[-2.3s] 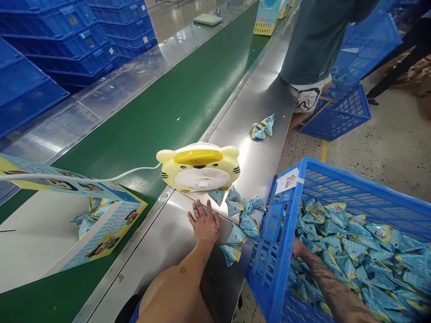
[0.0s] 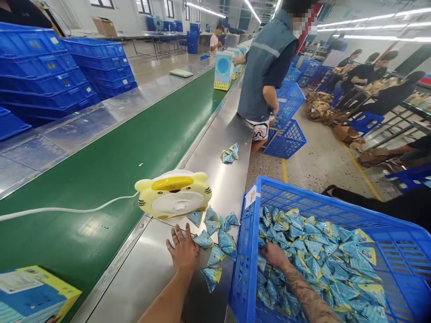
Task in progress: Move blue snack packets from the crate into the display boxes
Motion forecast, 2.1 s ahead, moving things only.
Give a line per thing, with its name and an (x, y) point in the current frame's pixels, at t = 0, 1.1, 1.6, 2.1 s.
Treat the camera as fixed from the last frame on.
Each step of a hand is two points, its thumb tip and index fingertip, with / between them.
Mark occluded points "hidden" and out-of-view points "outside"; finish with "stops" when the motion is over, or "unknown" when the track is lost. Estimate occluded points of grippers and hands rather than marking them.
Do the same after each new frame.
right hand: (264, 241)/(269, 249) (290, 248)/(288, 250) (286, 273)/(289, 271) (294, 249)/(295, 255)

